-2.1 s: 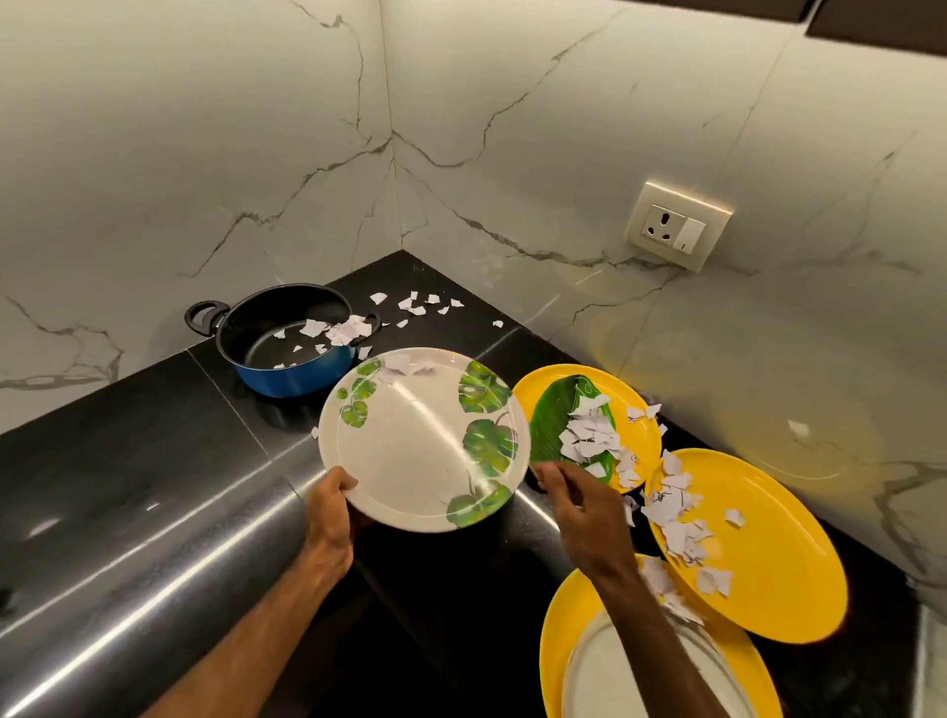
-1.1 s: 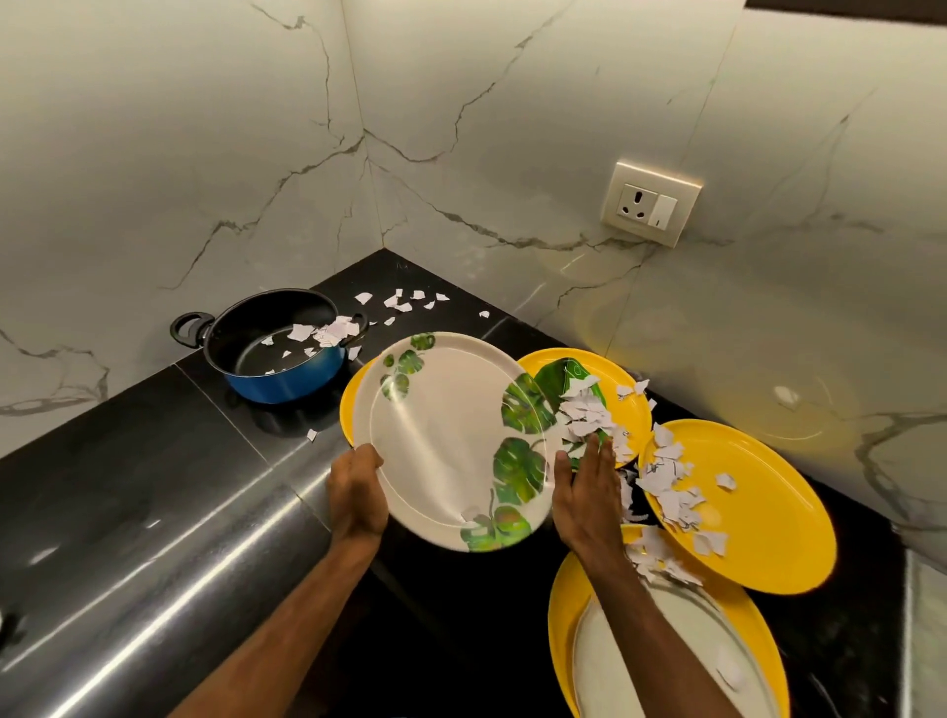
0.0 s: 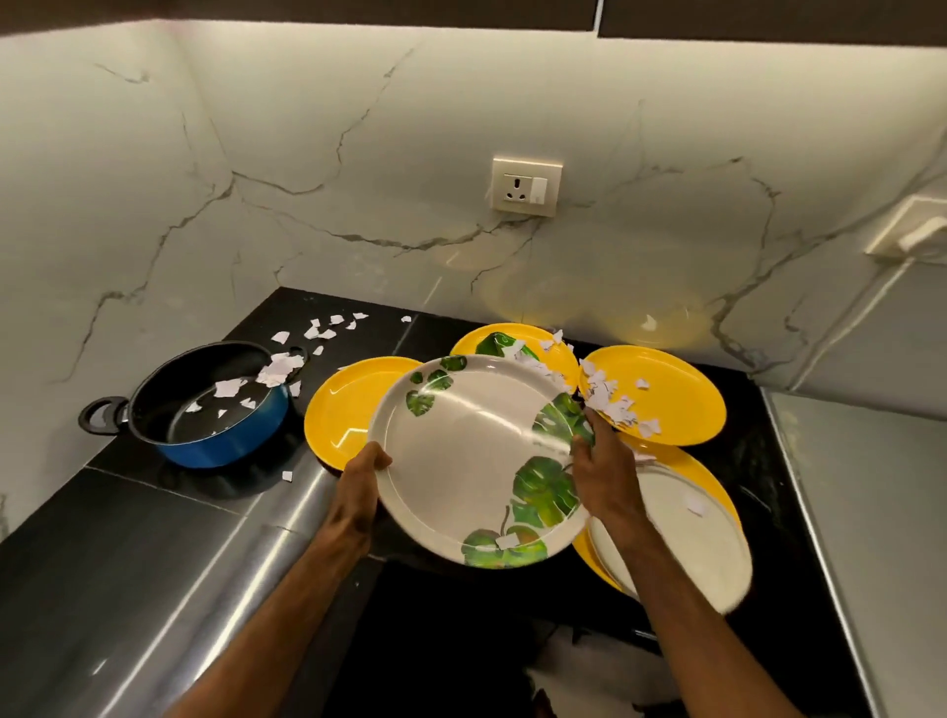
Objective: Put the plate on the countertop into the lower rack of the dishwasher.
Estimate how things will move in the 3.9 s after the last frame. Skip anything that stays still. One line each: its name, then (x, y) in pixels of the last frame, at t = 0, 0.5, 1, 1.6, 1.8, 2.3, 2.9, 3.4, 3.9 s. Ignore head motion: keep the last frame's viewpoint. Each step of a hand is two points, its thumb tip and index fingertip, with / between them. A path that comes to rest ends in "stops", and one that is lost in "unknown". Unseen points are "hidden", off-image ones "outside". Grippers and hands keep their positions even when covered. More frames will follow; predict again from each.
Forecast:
white plate with green leaf print: (482, 460) (561, 543) (576, 486) (513, 500) (611, 527) (933, 659) outside outside outside
left hand: (391, 456)/(402, 459) (462, 503)/(472, 492) (513, 506)/(509, 489) (451, 532)/(447, 517) (558, 513)/(567, 512) outside outside outside outside
right hand: (580, 438)/(588, 410) (692, 600)/(719, 557) (653, 671)/(632, 628) (752, 505)/(740, 488) (823, 548)/(809, 531) outside outside outside outside

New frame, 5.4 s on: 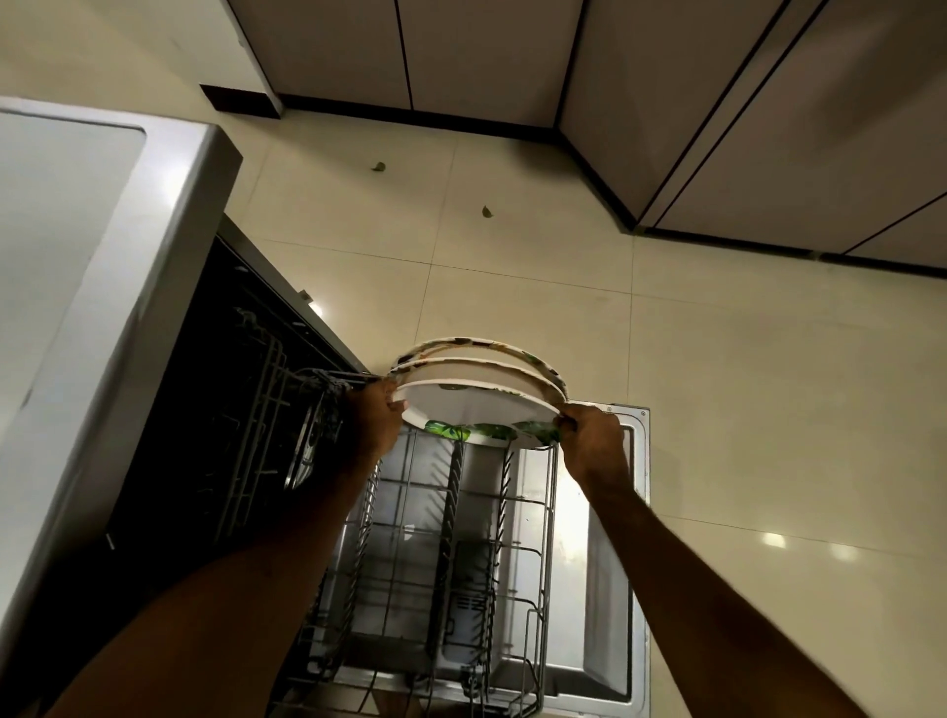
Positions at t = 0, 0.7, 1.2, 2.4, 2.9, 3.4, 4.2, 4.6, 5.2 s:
left hand: (404, 410)/(401, 388) (428, 432)/(409, 371) (378, 535)/(337, 409) unknown
right hand: (564, 418)/(559, 416) (544, 427)/(547, 378) (461, 497)/(486, 394) unknown

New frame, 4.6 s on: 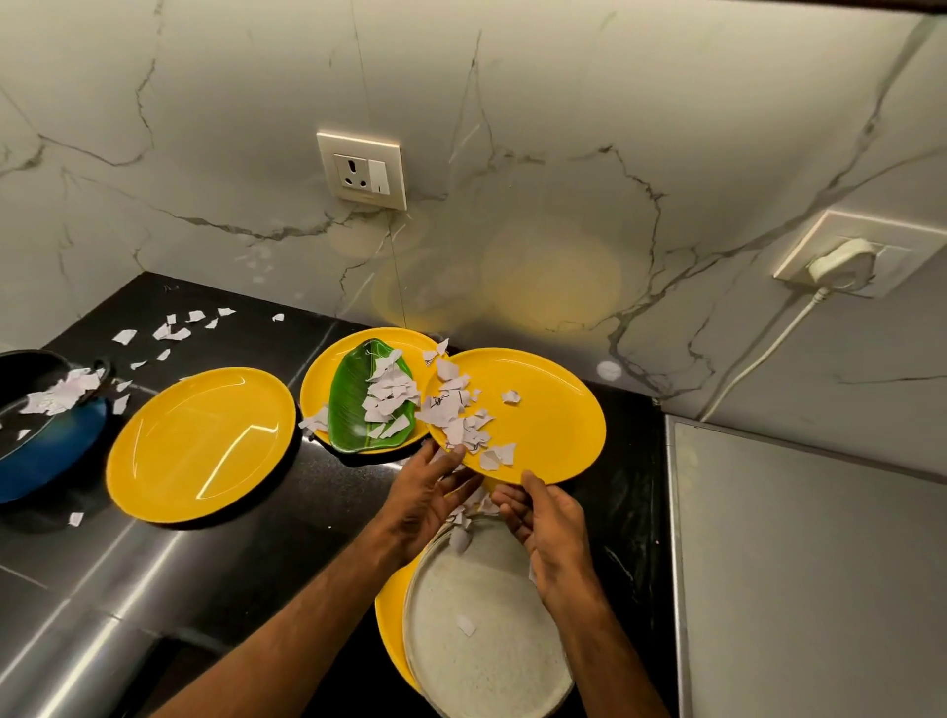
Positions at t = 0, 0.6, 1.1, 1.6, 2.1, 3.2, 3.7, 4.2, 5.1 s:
yellow plate: (515, 416) (480, 431) (439, 473) (329, 459) (342, 456) (442, 627) outside outside outside
left hand: (464, 453)/(466, 434) (392, 427)/(410, 424) (334, 452)/(368, 448) (227, 468)/(244, 454) (225, 463)/(239, 445) (330, 548)/(352, 526) outside outside outside
right hand: (525, 473)/(509, 480) (463, 470)/(440, 468) (358, 446)/(368, 402) (382, 440)/(414, 408) (408, 440)/(437, 406) outside/(575, 699) outside outside outside

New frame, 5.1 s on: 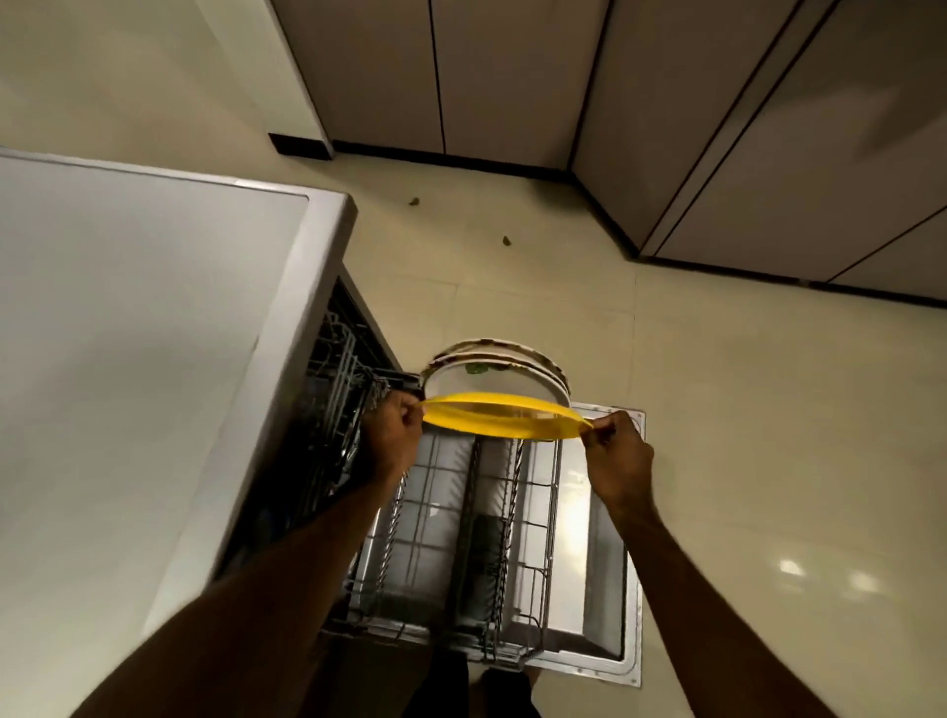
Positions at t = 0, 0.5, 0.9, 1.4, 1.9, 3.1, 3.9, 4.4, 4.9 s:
yellow plate: (503, 416) (504, 412) (497, 417) (499, 418) (481, 419) stops
left hand: (418, 414)/(416, 413) (433, 404)/(434, 404) (434, 411)/(437, 398) (446, 427)/(435, 393) (466, 435)/(448, 386) outside unknown
right hand: (589, 429)/(594, 435) (570, 433)/(577, 432) (559, 430)/(564, 429) (545, 431)/(559, 415) (537, 437)/(550, 403) outside outside outside outside

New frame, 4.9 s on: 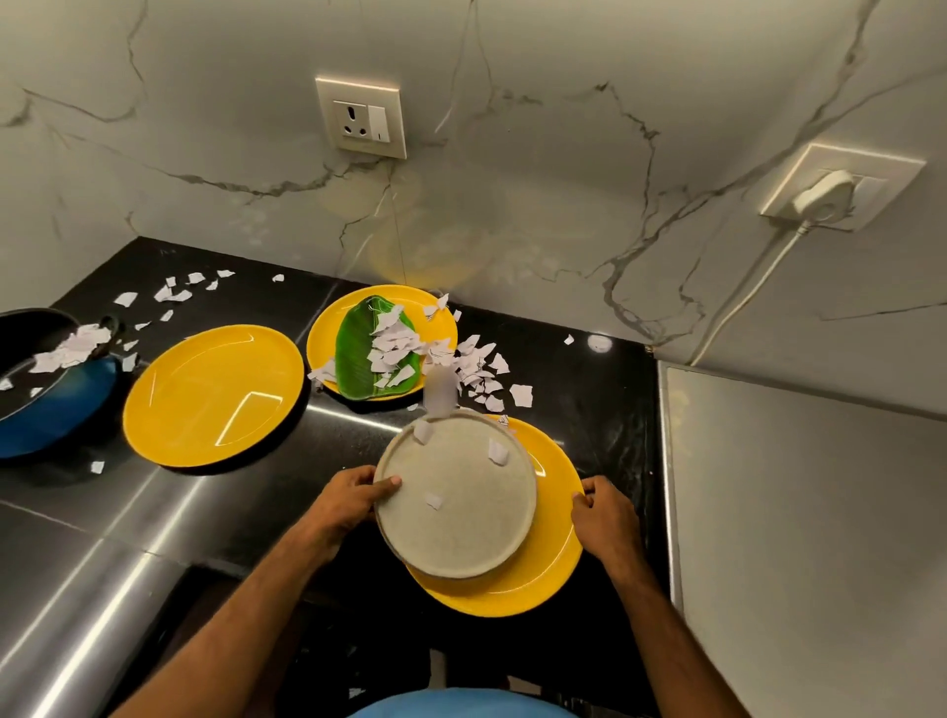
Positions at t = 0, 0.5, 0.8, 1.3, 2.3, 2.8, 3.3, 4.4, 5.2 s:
yellow plate: (496, 521) (565, 429) (558, 409) (496, 407) (405, 423) (427, 454) (518, 599) outside outside
small beige plate: (456, 494) (374, 458) (397, 467) (346, 529) stops
left hand: (400, 481)/(400, 484) (321, 475)/(325, 478) (343, 473)/(334, 487) (415, 400)/(420, 400) (325, 399)/(333, 424) (326, 410)/(349, 422) (435, 503)/(445, 498) outside outside
right hand: (580, 493)/(580, 492) (655, 434)/(654, 435) (648, 419)/(645, 421) (580, 417)/(582, 419) (475, 411)/(486, 386) (529, 444)/(533, 430) (650, 668)/(659, 652) outside outside

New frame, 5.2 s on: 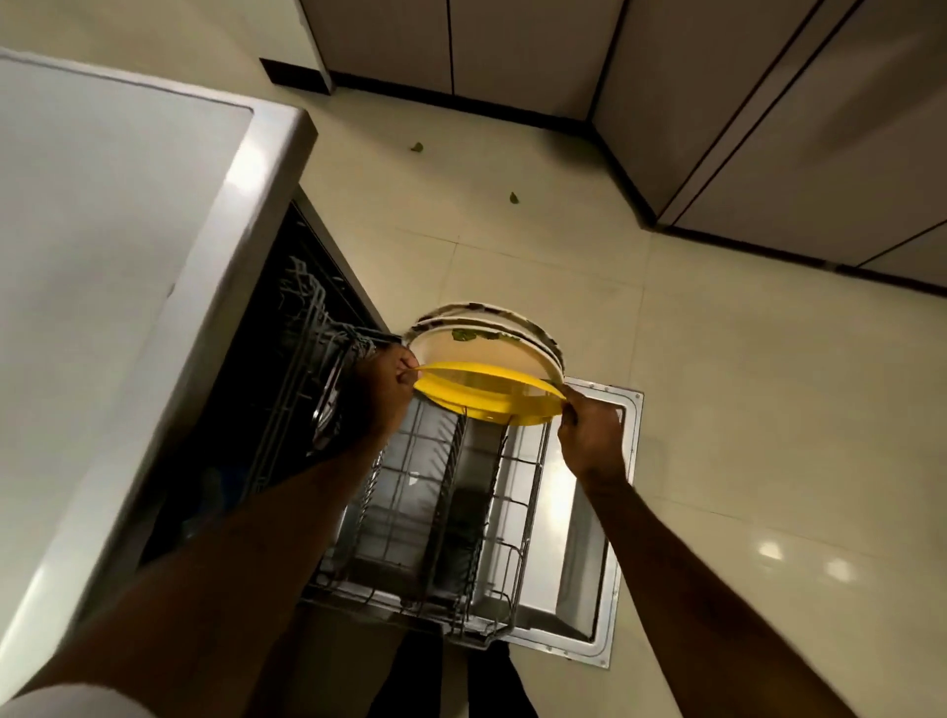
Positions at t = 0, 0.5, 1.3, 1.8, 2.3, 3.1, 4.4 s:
left hand: (413, 379)/(411, 373) (407, 389)/(414, 385) (438, 412)/(428, 356) (394, 422)/(357, 316) outside unknown
right hand: (566, 406)/(559, 395) (556, 415)/(550, 405) (530, 410)/(533, 382) (507, 397)/(522, 327) outside unknown

